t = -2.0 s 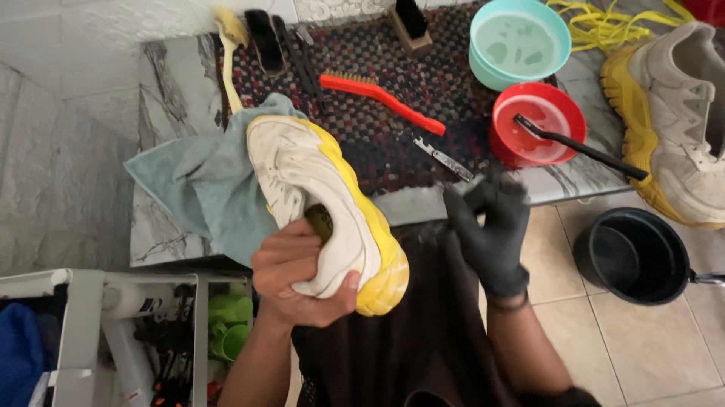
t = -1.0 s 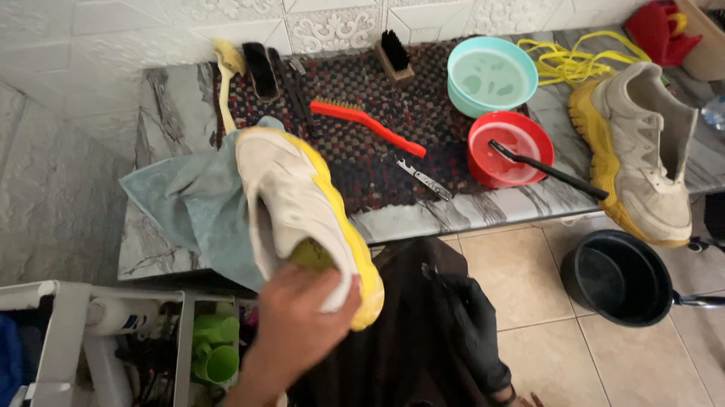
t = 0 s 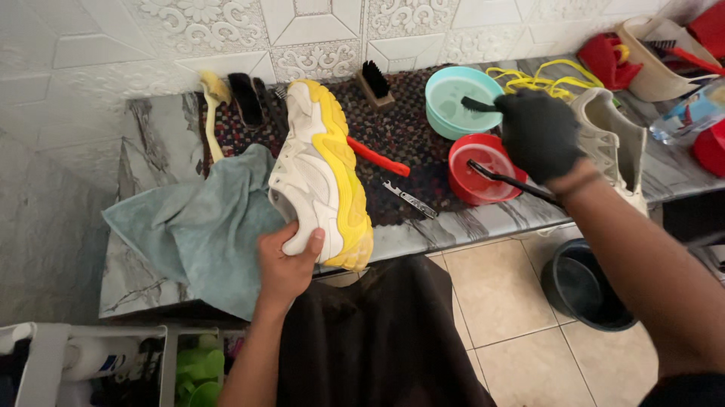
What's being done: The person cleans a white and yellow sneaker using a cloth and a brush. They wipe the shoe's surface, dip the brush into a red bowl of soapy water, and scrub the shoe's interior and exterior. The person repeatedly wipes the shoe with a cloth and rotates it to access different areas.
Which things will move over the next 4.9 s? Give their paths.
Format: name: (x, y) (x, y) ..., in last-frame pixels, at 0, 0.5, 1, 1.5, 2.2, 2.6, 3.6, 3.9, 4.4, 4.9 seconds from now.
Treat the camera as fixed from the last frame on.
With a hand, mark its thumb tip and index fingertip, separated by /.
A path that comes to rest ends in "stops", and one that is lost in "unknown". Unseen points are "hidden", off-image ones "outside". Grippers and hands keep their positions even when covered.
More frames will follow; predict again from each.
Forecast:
small black brush: (487, 107) (478, 156) (489, 163) (427, 164) (387, 198) (404, 157) (399, 154) (395, 154) (394, 151) (401, 196)
left hand: (320, 230)/(308, 260) (332, 232)/(307, 258) (336, 232)/(312, 255) (345, 229)/(320, 251) (346, 223)/(327, 253) (354, 226)/(323, 250) (351, 228)/(320, 250) (350, 230)/(320, 252) (342, 231)/(318, 254) (320, 234)/(308, 263)
right hand: (505, 122)/(498, 121) (502, 162)/(484, 153) (515, 179)/(500, 166) (386, 204)/(402, 192) (376, 209)/(387, 204) (385, 185)/(397, 192) (376, 178)/(368, 191) (372, 176)/(365, 186) (368, 180)/(367, 181) (375, 218)/(376, 217)

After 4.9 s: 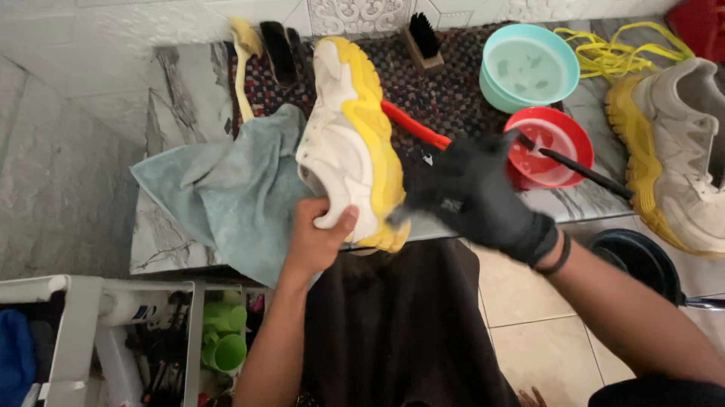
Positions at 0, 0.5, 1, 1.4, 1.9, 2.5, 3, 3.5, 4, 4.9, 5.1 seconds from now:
small black brush: (453, 177) (481, 137) (447, 145) (433, 158) (438, 161) (451, 131) (451, 155) (463, 177) (447, 196) (429, 198) (442, 167)
left hand: (354, 210)/(340, 239) (355, 208)/(343, 230) (351, 213)/(340, 232) (353, 214)/(339, 232) (348, 214)/(336, 234) (347, 215)/(341, 230) (350, 214)/(341, 230) (350, 216)/(340, 228) (348, 214)/(343, 228) (343, 220)/(345, 201) (342, 220)/(344, 205)
right hand: (421, 199)/(422, 199) (431, 155)/(440, 153) (411, 177)/(417, 178) (397, 185)/(412, 184) (405, 184)/(406, 180) (385, 202)/(401, 205) (400, 208)/(405, 200) (428, 206)/(427, 203) (423, 213)/(418, 214) (403, 166)/(436, 179) (390, 180)/(422, 194)

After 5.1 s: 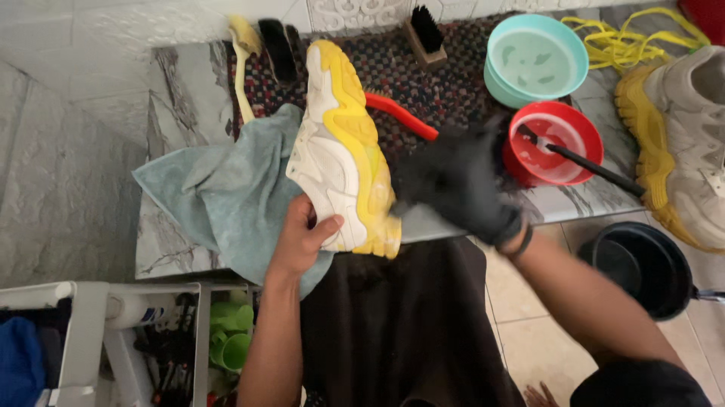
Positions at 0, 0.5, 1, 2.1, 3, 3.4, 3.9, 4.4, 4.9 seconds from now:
white and yellow sneaker: (342, 151) (342, 149) (342, 151) (338, 151) (336, 155) (337, 153) (337, 154) (333, 166) (354, 175)
small black brush: (446, 167) (461, 155) (460, 158) (414, 214) (422, 219) (428, 211) (411, 219) (420, 208) (427, 207)
left hand: (345, 220)/(347, 205) (345, 219)/(348, 199) (346, 220)/(347, 198) (363, 226)/(339, 173) (362, 229)/(339, 174) (351, 234)/(342, 192) (334, 229)/(326, 193) (315, 215)/(322, 188) (348, 227)/(348, 198)
right hand: (393, 181)/(426, 195) (415, 161)/(434, 176) (416, 152)/(426, 170) (407, 213)/(410, 212) (427, 220)/(427, 217) (420, 215)/(419, 208) (408, 218)/(403, 214) (410, 205)/(405, 201) (416, 210)/(414, 201)

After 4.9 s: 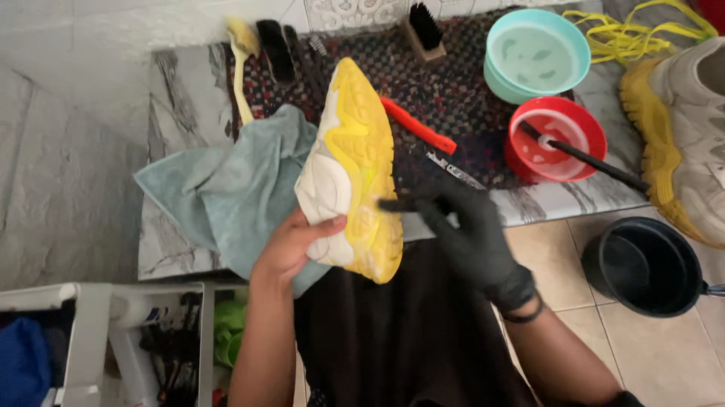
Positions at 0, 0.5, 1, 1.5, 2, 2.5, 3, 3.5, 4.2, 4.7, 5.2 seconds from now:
small black brush: (425, 205) (437, 170) (422, 170) (436, 167) (446, 150) (453, 139) (448, 121) (401, 129) (439, 133) (454, 117) (432, 114)
left hand: (347, 225)/(347, 196) (357, 229)/(357, 194) (357, 231)/(357, 191) (356, 231)/(358, 196) stops
right hand: (414, 208)/(412, 199) (386, 200)/(402, 205) (390, 182)/(409, 184) (394, 185)/(420, 185) (391, 175)/(422, 179) (388, 190)/(404, 198) (396, 137)/(418, 153) (369, 152)/(382, 163) (371, 165)/(395, 181) (375, 155)/(389, 168) (387, 139)/(395, 148)

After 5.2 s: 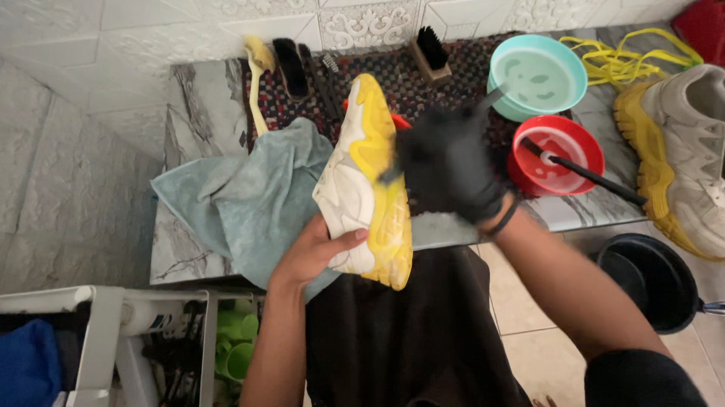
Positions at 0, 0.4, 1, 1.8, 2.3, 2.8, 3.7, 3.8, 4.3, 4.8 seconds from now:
small black brush: (444, 133) (464, 88) (424, 101) (429, 122) (450, 140) (465, 131) (434, 142) (461, 115) (468, 130) (467, 133)
right hand: (401, 155)/(408, 163) (409, 119)/(416, 113) (396, 119)/(409, 131) (391, 145)/(420, 158) (414, 124)/(433, 144) (424, 120)/(439, 143) (405, 134)/(420, 155) (413, 127)/(423, 144) (402, 159)/(412, 171) (419, 130)/(424, 147)

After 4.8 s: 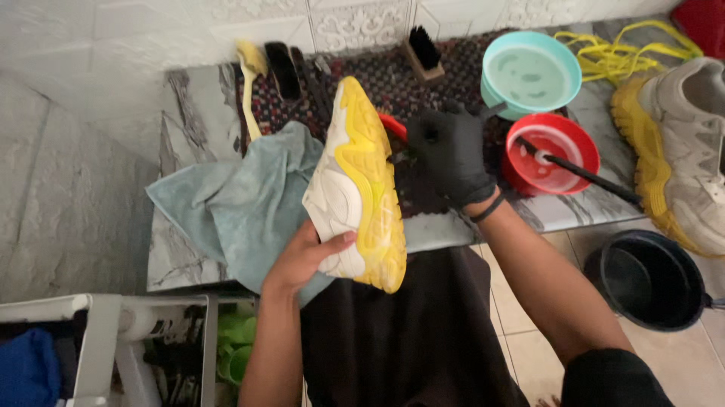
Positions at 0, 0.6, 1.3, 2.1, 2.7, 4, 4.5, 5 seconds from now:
white and yellow sneaker: (356, 187) (347, 185) (282, 195) (199, 208) (248, 193) (221, 194) (221, 194) (198, 224)
small black brush: (447, 132) (416, 120) (352, 115) (411, 188) stops
gray-blue cloth: (242, 206) (242, 206) (242, 206) (317, 203) (404, 210) (349, 236) (360, 228) (344, 251)
left hand: (360, 241)/(353, 202) (336, 225)/(341, 195) (311, 278)/(297, 232) (310, 315)/(303, 266) (347, 294)/(336, 254) (290, 256)/(238, 222) (310, 267)/(270, 238) (260, 263)/(208, 244)
right hand: (407, 127)/(413, 144) (381, 111)/(394, 134) (366, 142)/(361, 128) (364, 195)/(372, 151) (404, 249)/(422, 178) (386, 317)/(360, 295) (375, 287)/(362, 252) (373, 289)/(366, 243)

